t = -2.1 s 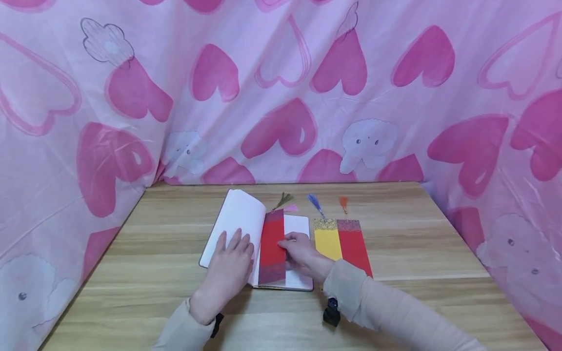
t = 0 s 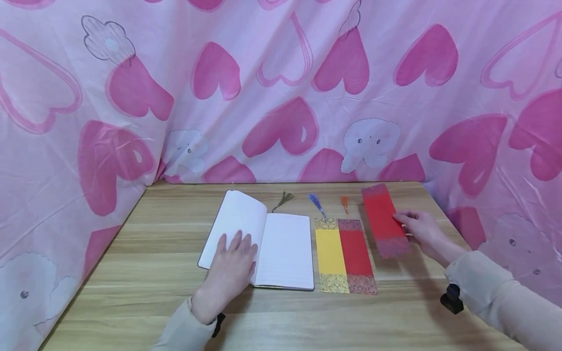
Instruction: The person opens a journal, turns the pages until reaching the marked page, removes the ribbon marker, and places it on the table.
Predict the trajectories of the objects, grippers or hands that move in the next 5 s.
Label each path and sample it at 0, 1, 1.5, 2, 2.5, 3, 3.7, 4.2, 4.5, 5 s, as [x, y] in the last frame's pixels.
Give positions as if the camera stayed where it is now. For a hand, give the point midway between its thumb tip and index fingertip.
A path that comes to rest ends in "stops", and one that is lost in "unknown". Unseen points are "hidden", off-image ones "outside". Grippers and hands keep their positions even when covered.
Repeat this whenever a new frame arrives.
red bookmark with pink tassel: [385, 221] [385, 256] stops
left hand: [255, 258] [254, 259] [255, 260] [255, 260] [255, 259] [254, 259] [254, 259] [251, 257] [268, 262] [273, 262]
right hand: [394, 218] [399, 261] [390, 251] [345, 240] [300, 249] [280, 270] [285, 271] [290, 267] [289, 259] [284, 247]

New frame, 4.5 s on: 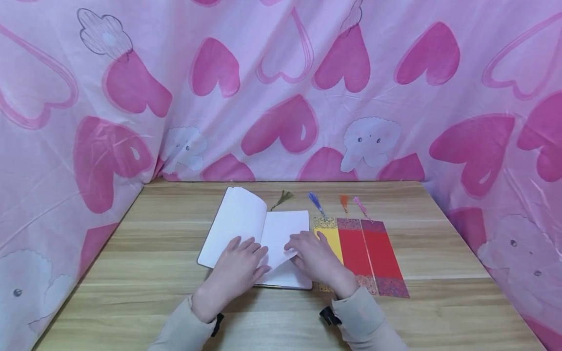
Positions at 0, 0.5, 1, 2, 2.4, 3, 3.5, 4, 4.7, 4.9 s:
left hand: [266, 261] [272, 261] [259, 246] [266, 264] [273, 271] [264, 258] [252, 240] [240, 230] [245, 246] [257, 255]
right hand: [288, 259] [283, 247] [285, 233] [288, 273] [290, 269] [283, 245] [281, 262] unknown

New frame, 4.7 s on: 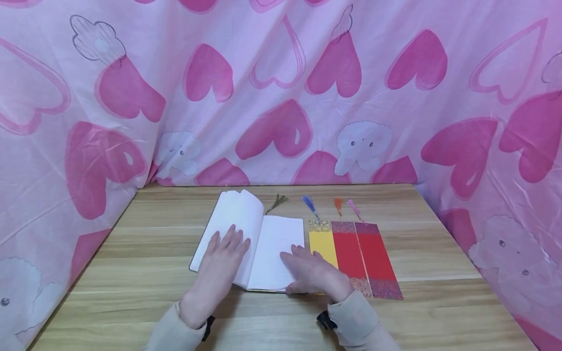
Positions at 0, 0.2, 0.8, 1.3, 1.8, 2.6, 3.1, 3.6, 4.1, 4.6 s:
left hand: [239, 250] [251, 259] [268, 274] [263, 271] [259, 264] [246, 239] [238, 231] [244, 254] [256, 267] [260, 272]
right hand: [283, 275] [286, 273] [286, 267] [282, 255] [282, 237] [279, 267] [277, 278] [280, 278] [280, 281] [280, 284]

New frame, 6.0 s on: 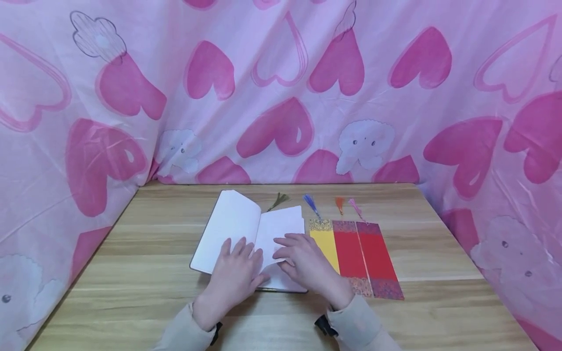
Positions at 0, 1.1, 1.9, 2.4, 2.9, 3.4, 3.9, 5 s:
left hand: [263, 268] [241, 233] [238, 248] [249, 263] [257, 275] [259, 276] [264, 270] [238, 235]
right hand: [275, 264] [276, 268] [282, 274] [285, 275] [282, 276] [283, 272] [276, 260] [283, 236]

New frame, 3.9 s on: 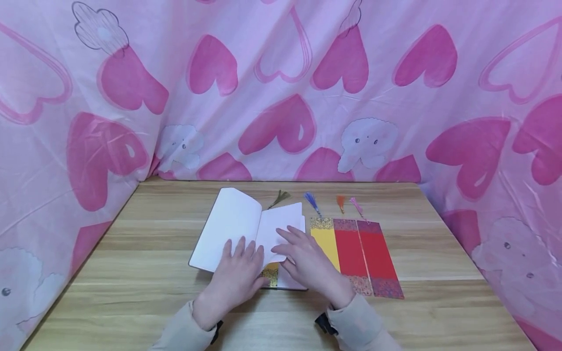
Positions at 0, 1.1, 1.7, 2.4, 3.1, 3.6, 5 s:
yellow bookmark with green tassel: [271, 270] [271, 270] [271, 270] [265, 250] [283, 229] [320, 204] [411, 252]
left hand: [265, 268] [240, 232] [240, 256] stops
right hand: [277, 258] [284, 233] [289, 230] [270, 248] [289, 232] [325, 206] [425, 249]

